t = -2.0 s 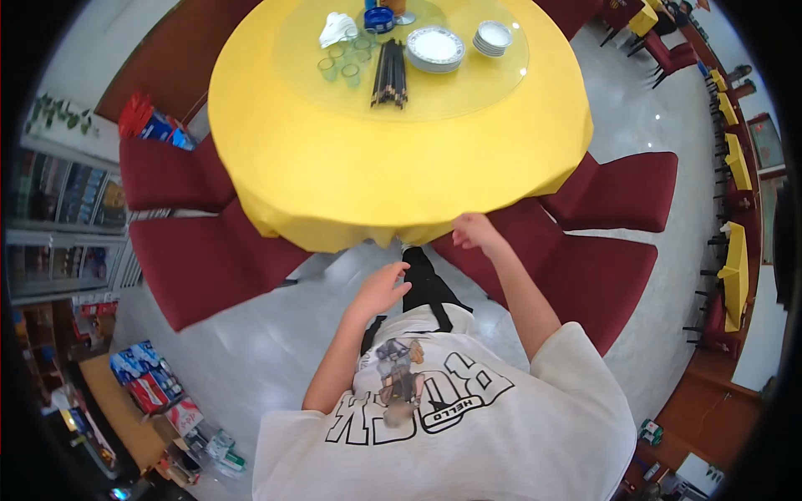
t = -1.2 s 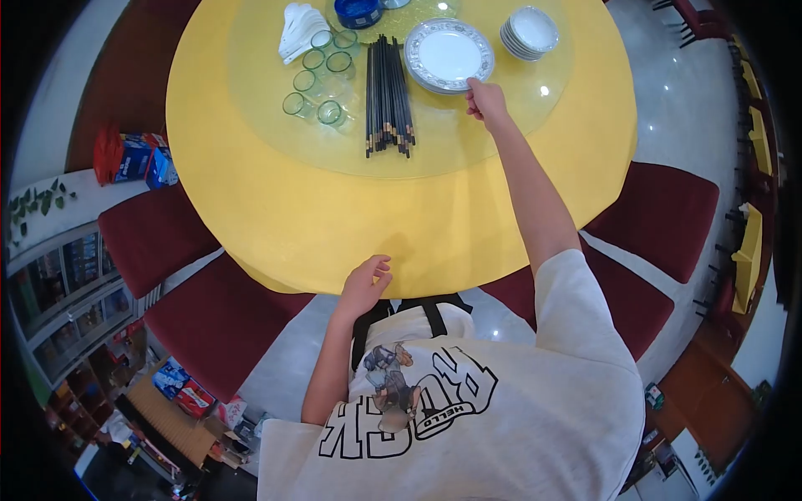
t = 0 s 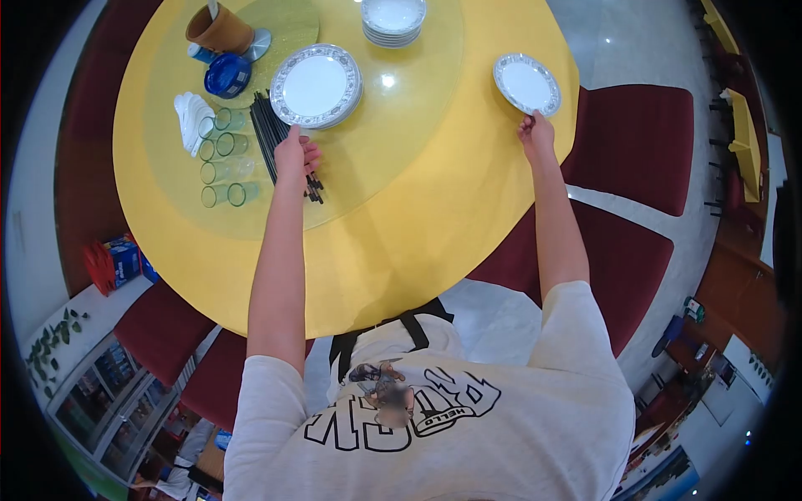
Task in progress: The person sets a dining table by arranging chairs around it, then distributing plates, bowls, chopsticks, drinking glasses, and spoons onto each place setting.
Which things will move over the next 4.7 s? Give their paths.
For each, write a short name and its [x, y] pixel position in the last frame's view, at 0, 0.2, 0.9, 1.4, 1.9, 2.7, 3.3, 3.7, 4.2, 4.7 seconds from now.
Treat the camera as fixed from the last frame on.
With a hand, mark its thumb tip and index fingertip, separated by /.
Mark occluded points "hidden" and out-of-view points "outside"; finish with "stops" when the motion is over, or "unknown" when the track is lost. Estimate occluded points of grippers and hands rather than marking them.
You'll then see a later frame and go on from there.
white plate with patterned rim: [315, 85] [313, 85] [330, 155] [449, 186] [491, 159] stops
white plate with patterned rim: hidden hidden [318, 85] [318, 85] [316, 87] [297, 237] [253, 301] stops
white plate with patterned rim: hidden hidden hidden hidden hidden [309, 90] [309, 94] [306, 195] [223, 315] [177, 261]
left hand: [298, 126]/[307, 138] [298, 118]/[307, 139] [303, 188]/[311, 200] [377, 189]/[378, 204] [304, 117]/[310, 135] [282, 273]/[294, 285] [266, 322]/[275, 320] [273, 322]/[286, 325] [227, 313]/[236, 314] [186, 275]/[192, 273]
right hand: [535, 110]/[529, 115] [534, 110]/[523, 115] [387, 170]/[386, 190] [473, 208]/[471, 223] [491, 188]/[481, 211] [357, 95]/[369, 112] [351, 94]/[360, 104] [354, 189]/[367, 201] [248, 317]/[257, 322] [312, 322]/[315, 325]

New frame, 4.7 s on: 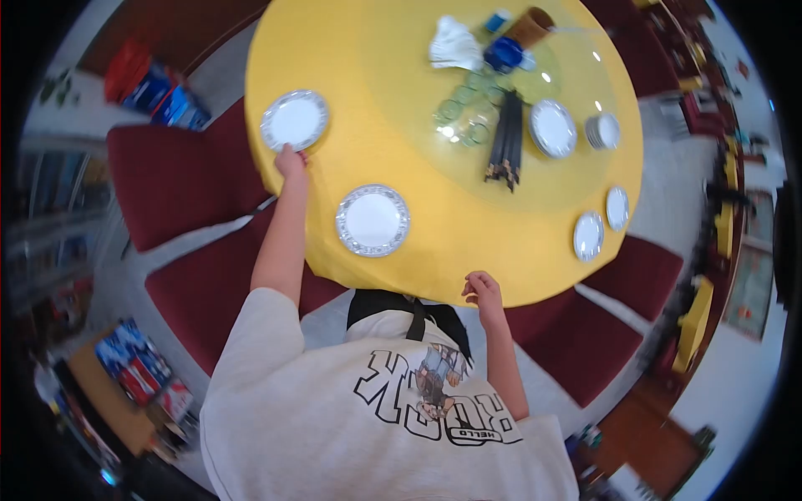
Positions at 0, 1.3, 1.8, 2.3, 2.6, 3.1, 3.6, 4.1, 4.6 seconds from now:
small white bowl: [608, 130] [608, 130] [608, 130] [608, 130] [607, 130] [616, 136] [630, 215] [621, 211] [621, 214]
left hand: [286, 142]/[295, 147] [467, 266]/[469, 265] [469, 257]/[470, 255] [455, 262]/[455, 260] [455, 259]/[457, 253] [482, 242]/[486, 234] [604, 136]/[596, 141] [596, 131]/[585, 136] [597, 128]/[591, 133]
right hand: [472, 276]/[467, 280] [561, 156]/[553, 163] [541, 156]/[537, 161] [608, 143]/[600, 147] [611, 144]/[606, 154] [622, 149]/[617, 153] [628, 225]/[624, 225] [620, 222]/[616, 224] [621, 229]/[615, 237]

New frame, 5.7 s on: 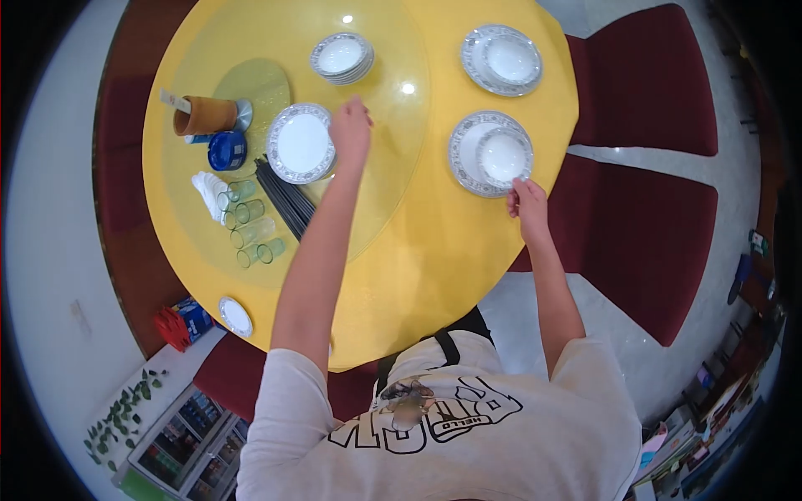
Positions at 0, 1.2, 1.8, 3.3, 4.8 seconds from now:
small white bowl: [340, 54] [307, 86] [337, 334] [305, 345] [305, 345]
small white bowl: hidden [331, 59] [328, 63] [227, 342] [233, 323]
left hand: [356, 95]/[367, 116] [302, 114]/[315, 130] [344, 349]/[358, 359] [316, 384]/[324, 386] [305, 253]/[301, 252]
right hand: [513, 179]/[511, 193] [433, 100]/[437, 116] [365, 49]/[375, 55] [237, 331]/[240, 336] [398, 300]/[399, 304]

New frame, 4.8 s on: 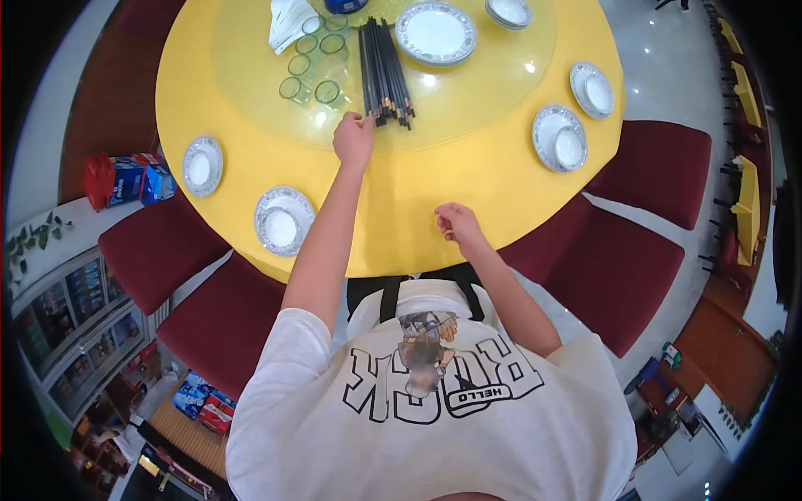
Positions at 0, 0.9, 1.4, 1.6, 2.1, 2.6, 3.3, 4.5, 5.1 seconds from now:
pair of black chopsticks: [366, 75] [366, 140] [261, 209] [224, 210] [211, 184] [217, 179] stops
pair of black chopsticks: hidden hidden hidden hidden hidden hidden hidden [369, 85] [313, 222]
left hand: [369, 120]/[359, 119] [367, 193]/[358, 197] [287, 263]/[292, 259] [242, 252]/[250, 250] [226, 217]/[231, 215] [229, 211]/[231, 210] [228, 216]/[232, 211] [240, 294]/[240, 288] [318, 260]/[328, 261]
right hand: [441, 208]/[438, 213] [390, 193]/[386, 200] [273, 238]/[272, 243] [236, 228]/[238, 233] [256, 232]/[262, 221] [301, 249]/[299, 245] [332, 234]/[330, 230] [378, 123]/[393, 128] [325, 266]/[329, 269]

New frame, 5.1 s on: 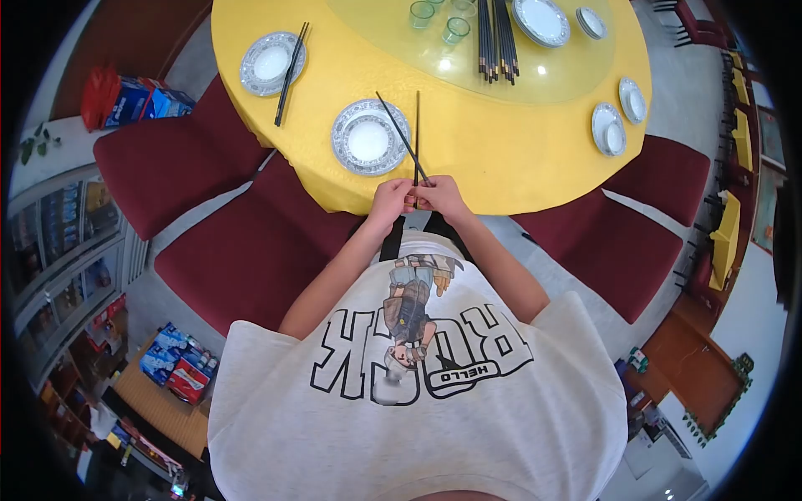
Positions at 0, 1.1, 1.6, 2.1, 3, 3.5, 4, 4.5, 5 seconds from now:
pair of black chopsticks: [410, 142] [397, 141] stops
pair of black chopsticks: hidden hidden hidden [486, 26] [484, 41] [489, 51] [517, 158] [591, 147] [600, 138]
left hand: [410, 181]/[417, 185] [388, 189]/[384, 182] [371, 186]/[372, 183] [386, 207]/[388, 202] [364, 198]/[368, 194] [400, 181]/[405, 177] [505, 171]/[510, 174] [592, 161]/[588, 166] [600, 160]/[597, 165]
right hand: [414, 190]/[416, 195] [400, 204]/[397, 210] [393, 179]/[397, 193] [482, 59]/[490, 62] [481, 69]/[482, 71] [493, 84]/[495, 86] [507, 204]/[500, 212] [583, 189]/[579, 192] [601, 174]/[596, 175]

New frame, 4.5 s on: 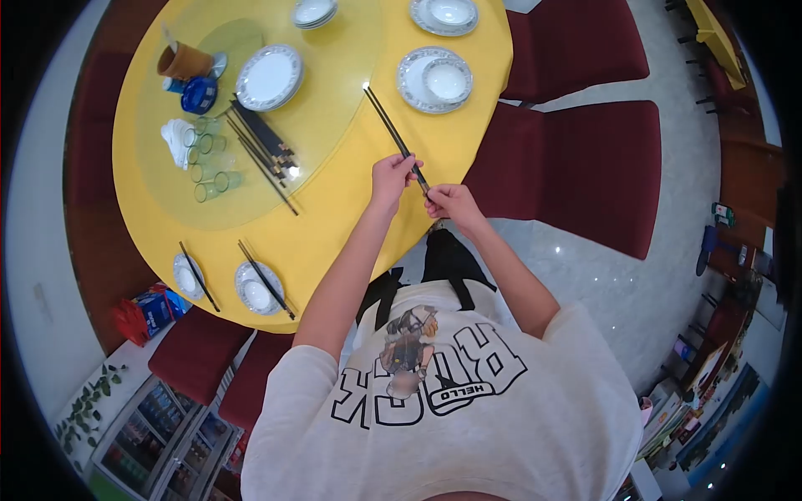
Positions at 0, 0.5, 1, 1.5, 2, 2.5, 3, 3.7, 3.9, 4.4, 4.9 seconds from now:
pair of black chopsticks: [399, 143] [425, 102] [424, 89] stops
pair of black chopsticks: [261, 163] [261, 163] [261, 163] [252, 157] [254, 155] [285, 213] [451, 40] [445, 29] [443, 24] [443, 24] [436, 27]
left hand: [413, 156]/[418, 161] [443, 128]/[447, 133] [293, 208]/[283, 213] [276, 189]/[273, 192] [285, 189]/[278, 197] [330, 253]/[328, 260] [391, 199]/[389, 199] [422, 176]/[419, 175] [423, 174]/[420, 173] [317, 183]/[313, 184] [289, 176]/[280, 185]
right hand: [430, 191]/[427, 199] [463, 135]/[459, 142] [473, 136]/[475, 135] [476, 205]/[474, 201] [415, 227]/[412, 225] [315, 248]/[326, 251] [477, 71]/[475, 79] [475, 43]/[469, 48] [474, 41]/[471, 43] [481, 49]/[481, 36] [534, 110]/[536, 105]

